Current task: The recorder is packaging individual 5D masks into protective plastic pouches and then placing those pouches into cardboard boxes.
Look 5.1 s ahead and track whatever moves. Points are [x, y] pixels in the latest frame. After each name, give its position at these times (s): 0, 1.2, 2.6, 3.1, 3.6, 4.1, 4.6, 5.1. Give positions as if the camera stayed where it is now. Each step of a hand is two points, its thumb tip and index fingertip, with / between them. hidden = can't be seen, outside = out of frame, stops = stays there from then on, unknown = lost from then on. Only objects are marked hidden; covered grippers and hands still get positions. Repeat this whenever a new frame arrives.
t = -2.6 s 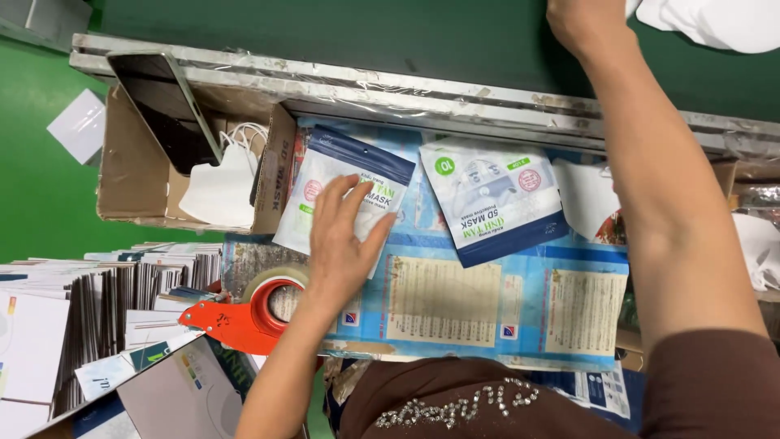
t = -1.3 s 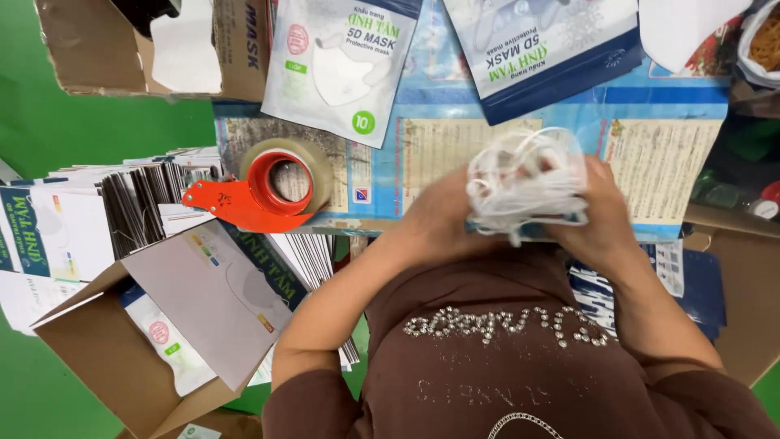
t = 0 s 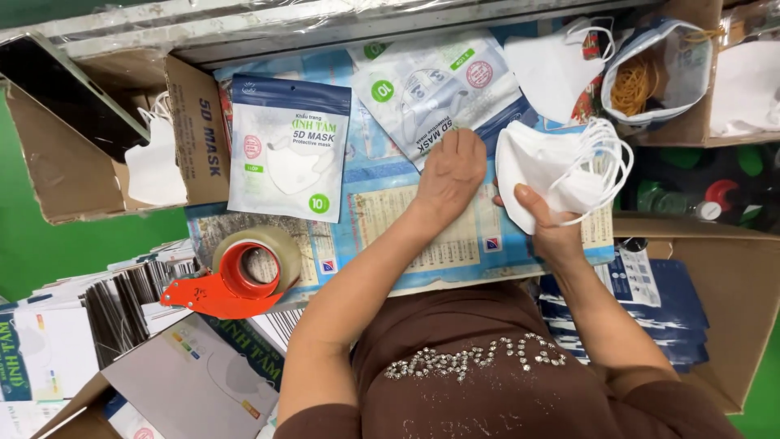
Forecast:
red tape dispenser: [238, 280] [238, 280] [238, 280] [238, 280] [238, 280] [238, 280] [238, 280] [160, 410]
white printed cardboard mask box: [171, 390] [171, 390] [171, 390] [196, 407] [222, 425] [219, 418] [218, 436] outside
5D mask plastic pouch: [445, 100] [455, 162] [423, 338] [241, 302] stops
stack of white masks: [555, 173] [537, 264] hidden hidden hidden hidden hidden hidden
left hand: [469, 158]/[469, 150] [508, 239]/[486, 215] [481, 179]/[460, 170] unknown
right hand: [519, 189]/[518, 167] [514, 217]/[525, 192] unknown

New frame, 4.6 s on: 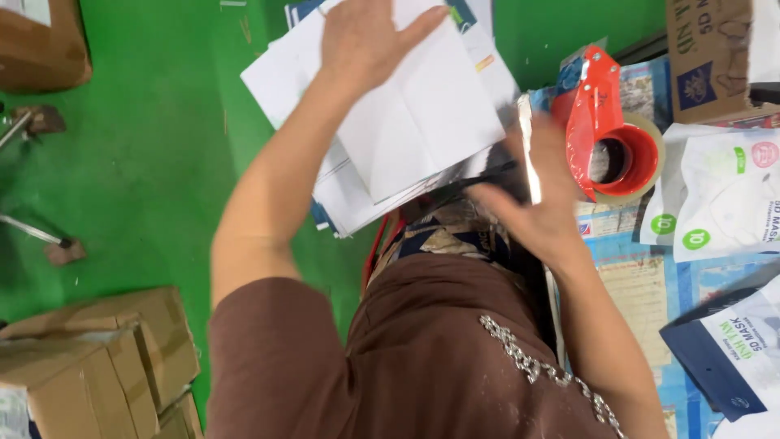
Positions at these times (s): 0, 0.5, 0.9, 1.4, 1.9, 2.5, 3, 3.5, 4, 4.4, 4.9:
red tape dispenser: [608, 134] [610, 104] [457, 96] [438, 116] [399, 113] [545, 156] [651, 142] [717, 133] stops
white printed cardboard mask box: [408, 110] [395, 116] [384, 121] [384, 121] [392, 127] [420, 90] hidden hidden hidden hidden hidden
white printed cardboard mask box: hidden hidden hidden hidden hidden hidden [415, 114] [377, 119] [447, 105] [446, 63] [438, 149]
right hand: [476, 197]/[518, 131] [626, 129]/[627, 106] [499, 137]/[509, 89] [495, 151]/[507, 98] [452, 106]/[464, 73] [480, 203]/[511, 156] [582, 181]/[631, 141] [442, 214]/[456, 177] [478, 3]/outside [586, 113]/[597, 30] [562, 151]/[558, 76]

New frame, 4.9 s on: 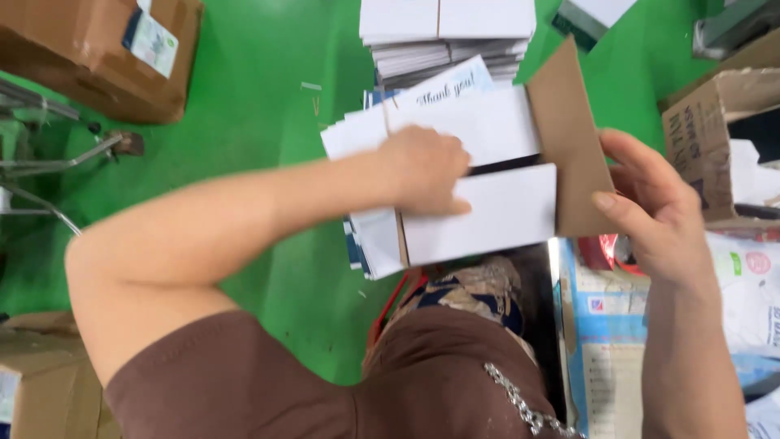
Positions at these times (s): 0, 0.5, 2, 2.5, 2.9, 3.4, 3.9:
red tape dispenser: [602, 250] [602, 250] [554, 125] [539, 120] [532, 91] [628, 284] [626, 249]
white printed cardboard mask box: [487, 177] [459, 156] [460, 150] [460, 150] [471, 134] [516, 119] [502, 119]
left hand: [473, 227]/[456, 179] [469, 74]/[459, 48] [469, 43]/[480, 63] unknown
right hand: [589, 200]/[593, 140] [471, 196]/[469, 167] [618, 186]/[606, 134] [575, 136]/[588, 98] [559, 100]/[572, 65] [665, 326]/[672, 287] [588, 267]/[629, 223]

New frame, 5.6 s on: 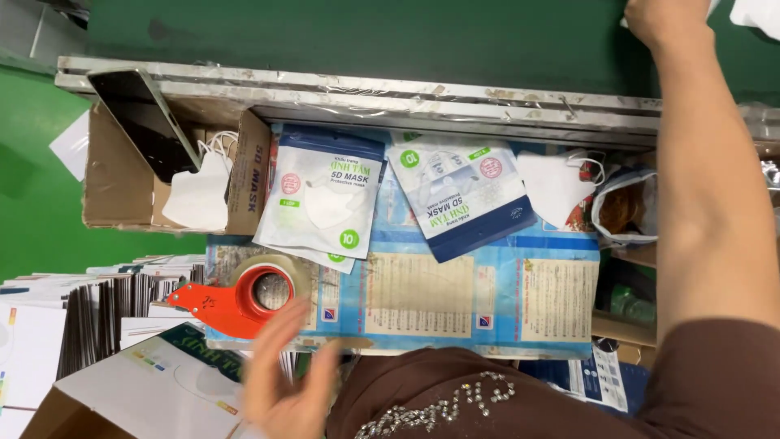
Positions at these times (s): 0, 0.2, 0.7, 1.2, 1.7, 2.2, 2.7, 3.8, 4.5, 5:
5D mask plastic pouch: [463, 195] [463, 195] [463, 195] [463, 195] [463, 195] [517, 173] [523, 175] [491, 287] [564, 313] [576, 315]
stack of white masks: [670, 10] [535, 140] [493, 282] [513, 313] [587, 278] [589, 241] [522, 234] hidden hidden hidden
left hand: [327, 352]/[295, 324] [457, 258]/[410, 190] [482, 304]/[487, 268] [499, 319]/[508, 285] [508, 257]/[523, 237] [507, 219]/[510, 214] [473, 199]/[476, 192] [552, 299]/[537, 295] [573, 319]/[566, 311] [561, 316]/[548, 309]
right hand: [640, 3]/[633, 18] [556, 165]/[561, 118] [515, 328]/[519, 290] [511, 315]/[516, 281] [556, 276]/[551, 267] [555, 252]/[558, 233] [509, 238]/[508, 221] [512, 340]/[508, 322] [571, 323]/[572, 312] [561, 338]/[563, 329]

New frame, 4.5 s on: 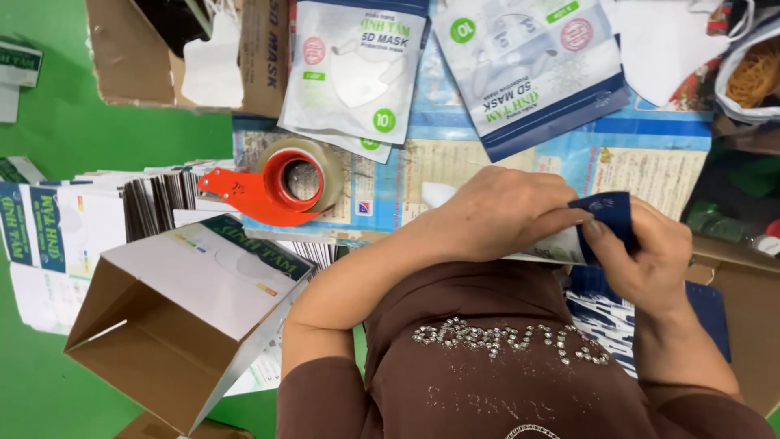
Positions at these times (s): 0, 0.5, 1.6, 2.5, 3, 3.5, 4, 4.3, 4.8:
5D mask plastic pouch: [542, 228] [560, 228] [306, 99] stops
stack of white masks: hidden hidden hidden hidden hidden hidden [488, 189] [617, 243] [506, 227]
left hand: [580, 221]/[574, 212] [559, 222]/[542, 215] [413, 136]/[380, 100] [403, 131]/[388, 113] [402, 132]/[393, 116] [409, 119]/[387, 96] [472, 225]/[465, 174] [394, 171]/[476, 186] [492, 246]/[499, 206]
right hand: [587, 222]/[589, 209] [576, 240]/[578, 230] [487, 100]/[493, 56] outside unknown

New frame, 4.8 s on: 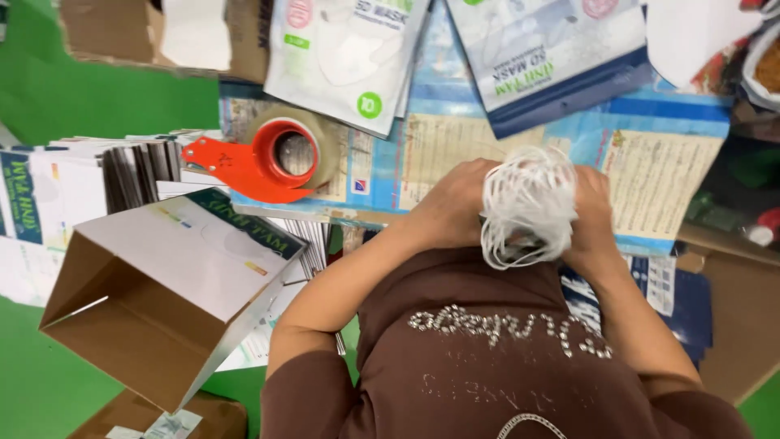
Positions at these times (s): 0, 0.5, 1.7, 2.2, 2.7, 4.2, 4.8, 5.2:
5D mask plastic pouch: [551, 51] [533, 35] [579, 138] [548, 221] [553, 196] [312, 51] stops
stack of white masks: [528, 205] [672, 127] [655, 250] hidden hidden hidden hidden hidden
stack of white masks: hidden hidden hidden hidden hidden outside [685, 156] [557, 192]
left hand: [512, 225]/[523, 182] [537, 122]/[557, 93] [614, 208]/[623, 179] [591, 230]/[603, 179] [566, 194]/[557, 186] [335, 62]/outside [525, 175]/[542, 95] [539, 220]/[550, 184]
right hand: [527, 208]/[536, 169] [603, 153]/[594, 134] [614, 204]/[614, 193] [584, 231]/[582, 212] [574, 189]/[574, 183] outside [569, 181]/[602, 152] [558, 204]/[570, 157]

